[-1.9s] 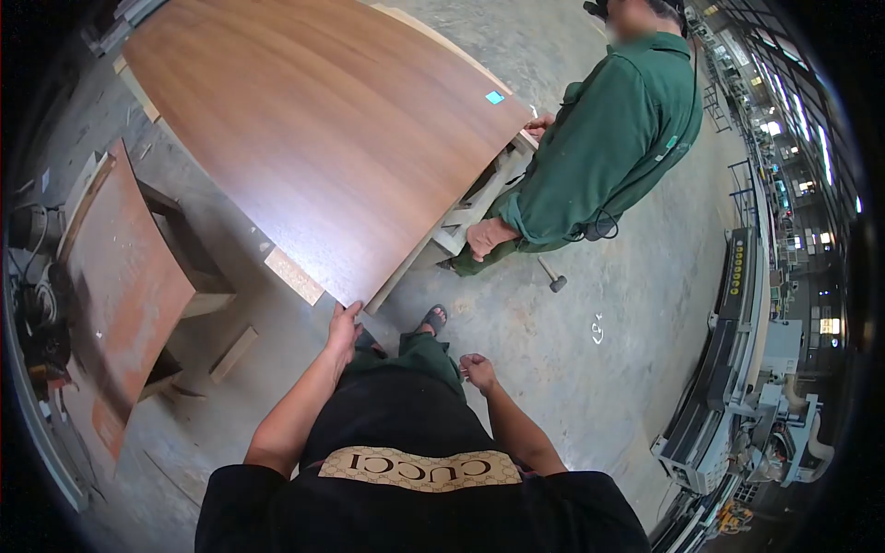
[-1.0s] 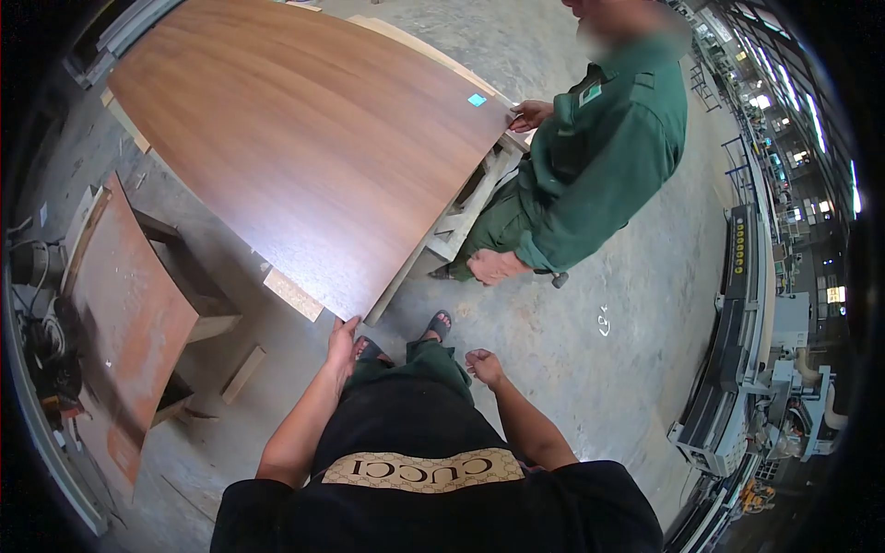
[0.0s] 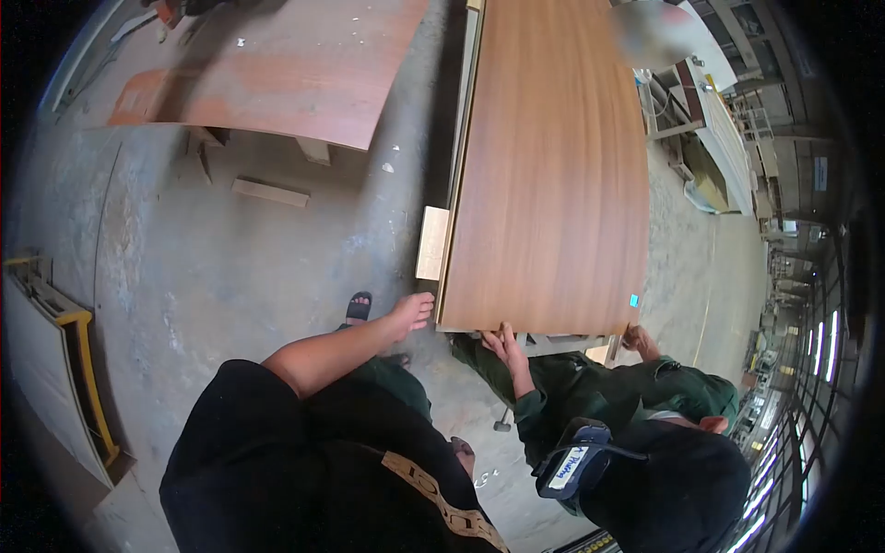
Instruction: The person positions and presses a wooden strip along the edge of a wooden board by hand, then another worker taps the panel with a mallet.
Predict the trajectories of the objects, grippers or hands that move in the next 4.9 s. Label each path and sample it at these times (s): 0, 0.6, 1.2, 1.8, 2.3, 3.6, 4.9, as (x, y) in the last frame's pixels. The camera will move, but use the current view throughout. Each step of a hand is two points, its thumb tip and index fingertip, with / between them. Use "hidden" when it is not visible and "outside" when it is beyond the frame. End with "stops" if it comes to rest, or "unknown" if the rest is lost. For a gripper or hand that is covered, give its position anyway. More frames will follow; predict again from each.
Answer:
left hand: (428, 294)/(434, 298) (367, 310)/(368, 310) (267, 383)/(263, 370) (250, 335)/(250, 330) (277, 255)/(274, 258) (298, 268)/(296, 269) (311, 286)/(311, 282)
right hand: (504, 349)/(487, 347) (442, 443)/(439, 439) (373, 476)/(374, 477) (384, 452)/(380, 452) (376, 410)/(373, 407) (360, 410)/(357, 409) (357, 439)/(351, 436)

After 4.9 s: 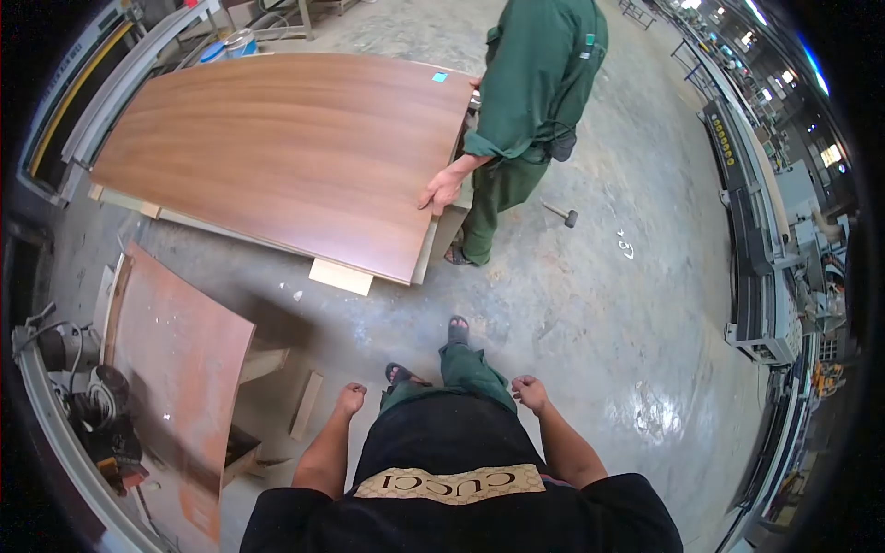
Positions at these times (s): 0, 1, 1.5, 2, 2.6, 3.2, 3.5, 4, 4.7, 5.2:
left hand: (364, 389)/(363, 388) (454, 321)/(446, 319) (430, 347)/(429, 349) (433, 356)/(436, 357) (447, 368)/(451, 366) (422, 390)/(422, 392) (416, 452)/(419, 447) (404, 462)/(405, 461) (403, 442)/(405, 443) (401, 451)/(403, 451)
right hand: (513, 380)/(511, 384) (571, 358)/(568, 364) (555, 321)/(553, 325) (570, 325)/(569, 331) (568, 330)/(566, 336) (567, 339)/(572, 347) (532, 344)/(535, 348) (527, 395)/(527, 398) (534, 410)/(533, 413) (527, 410)/(528, 414)

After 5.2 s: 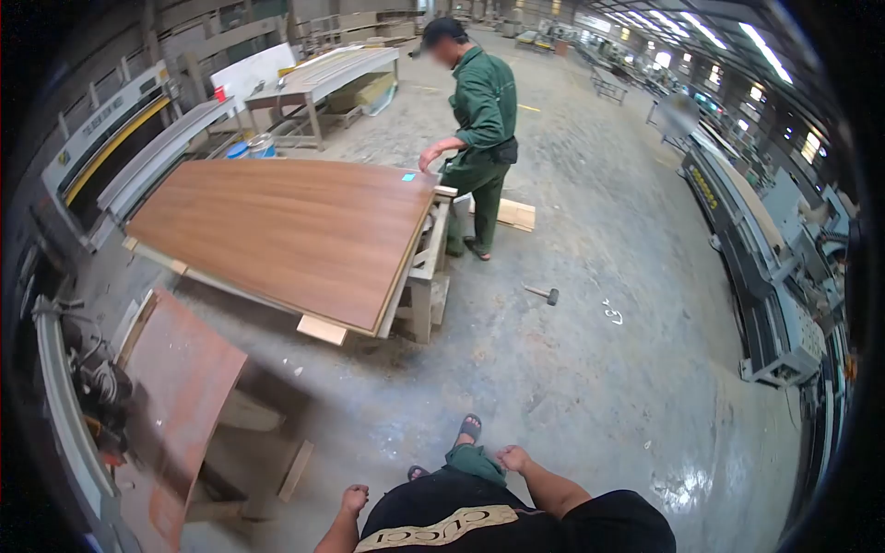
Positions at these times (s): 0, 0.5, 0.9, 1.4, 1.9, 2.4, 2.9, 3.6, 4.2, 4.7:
large brown wood-grain panel: (277, 228) (277, 228) (277, 228) (277, 228) (277, 228) (310, 178) (299, 159) (389, 98) (398, 97) (410, 90)
left hand: (367, 487)/(369, 489) (368, 483)/(372, 486) (371, 475)/(372, 476) (397, 441)/(395, 442) (423, 351)/(412, 353) (367, 324)/(359, 334) (365, 323)/(366, 329) (433, 173)/(422, 168) (439, 178)/(437, 176) (441, 165)/(438, 165)
right hand: (493, 454)/(496, 459) (497, 449)/(498, 453) (505, 443)/(506, 446) (528, 384)/(529, 389) (557, 369)/(555, 372) (532, 341)/(532, 346) (486, 265)/(489, 269) (443, 189)/(442, 187) (436, 186)/(434, 190) (438, 181)/(439, 185)

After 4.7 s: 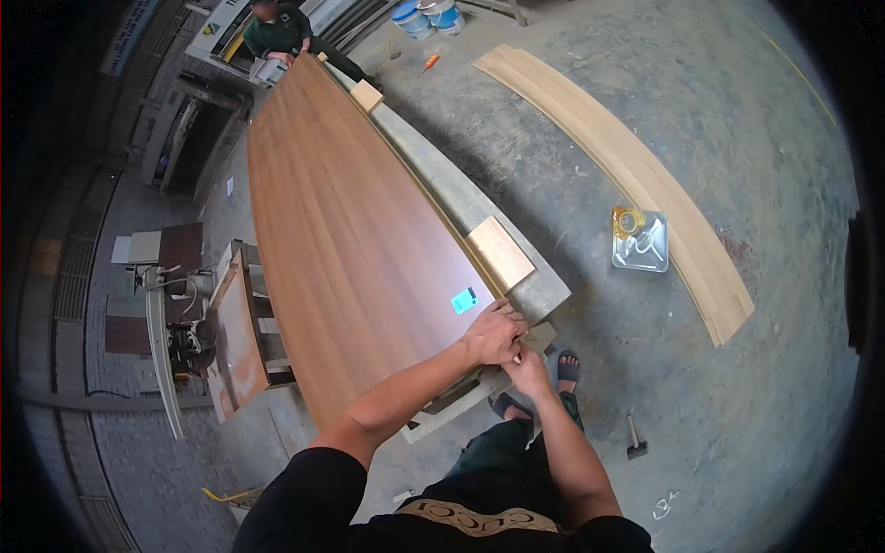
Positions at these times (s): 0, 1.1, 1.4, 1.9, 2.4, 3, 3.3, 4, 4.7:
large brown wood-grain panel: (348, 242) (353, 239) (352, 237) (353, 236) (385, 242) (382, 240) (352, 237) (383, 232) (398, 262)
long thin wooden strip: hidden (455, 221) (464, 187) (480, 155) (542, 172) (528, 212) stops
left hand: (515, 347)/(517, 336) (514, 346)/(518, 337) (514, 345)/(519, 336) (515, 345)/(522, 334) (517, 341)/(525, 330) (515, 340)/(520, 333) (515, 343)/(518, 333) (518, 340)/(526, 328) (508, 315)/(516, 307)
right hand: (502, 357)/(512, 352) (545, 323)/(553, 320) (570, 304)/(582, 293) (603, 283)/(613, 269) (633, 269)/(639, 256) (588, 316)/(595, 306) (511, 366)/(514, 353) (505, 350)/(506, 350) (507, 344)/(505, 353)

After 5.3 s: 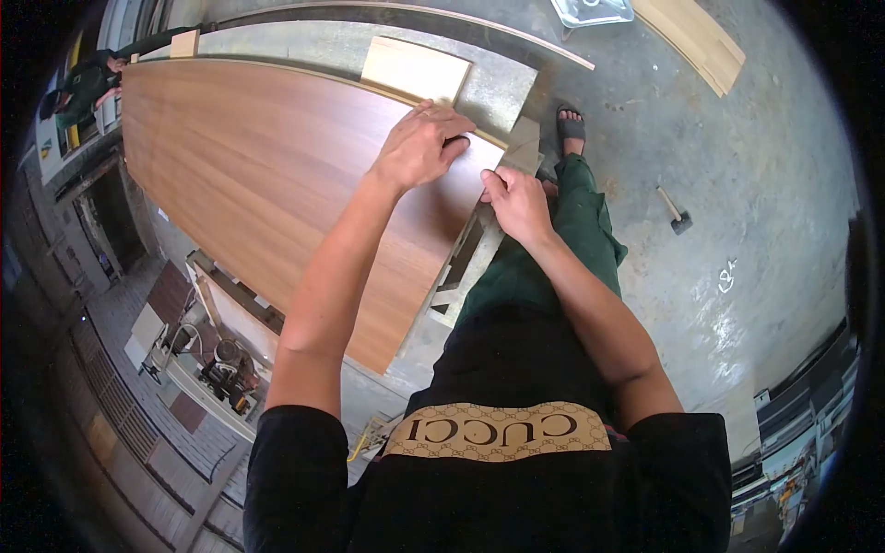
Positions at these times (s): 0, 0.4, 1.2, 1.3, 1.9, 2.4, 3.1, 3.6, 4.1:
large brown wood-grain panel: (277, 173) (276, 174) (273, 173) (273, 174) (269, 174) (240, 175) (271, 178) (267, 179) (261, 169)

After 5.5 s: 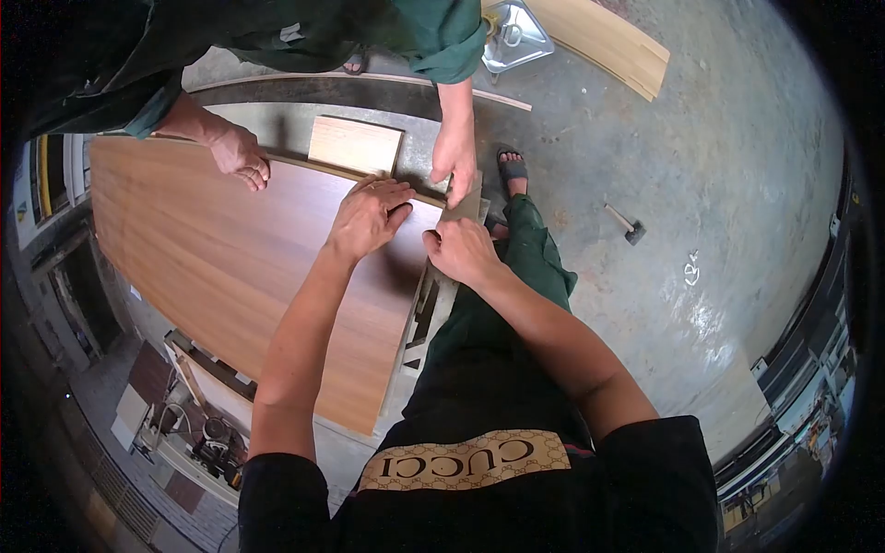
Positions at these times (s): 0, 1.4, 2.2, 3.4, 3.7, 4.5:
large brown wood-grain panel: (235, 249) (234, 246) (259, 261) stops
left hand: (407, 207)/(412, 193) (403, 214)/(381, 183) (400, 250)/(356, 219) (508, 418)/(505, 426) (470, 440)/(467, 441) (366, 435)/(367, 430)
right hand: (434, 234)/(446, 241) (432, 221)/(435, 209) (422, 233)/(406, 209) (421, 239)/(394, 216) (418, 217)/(398, 200) (397, 425)/(388, 416)

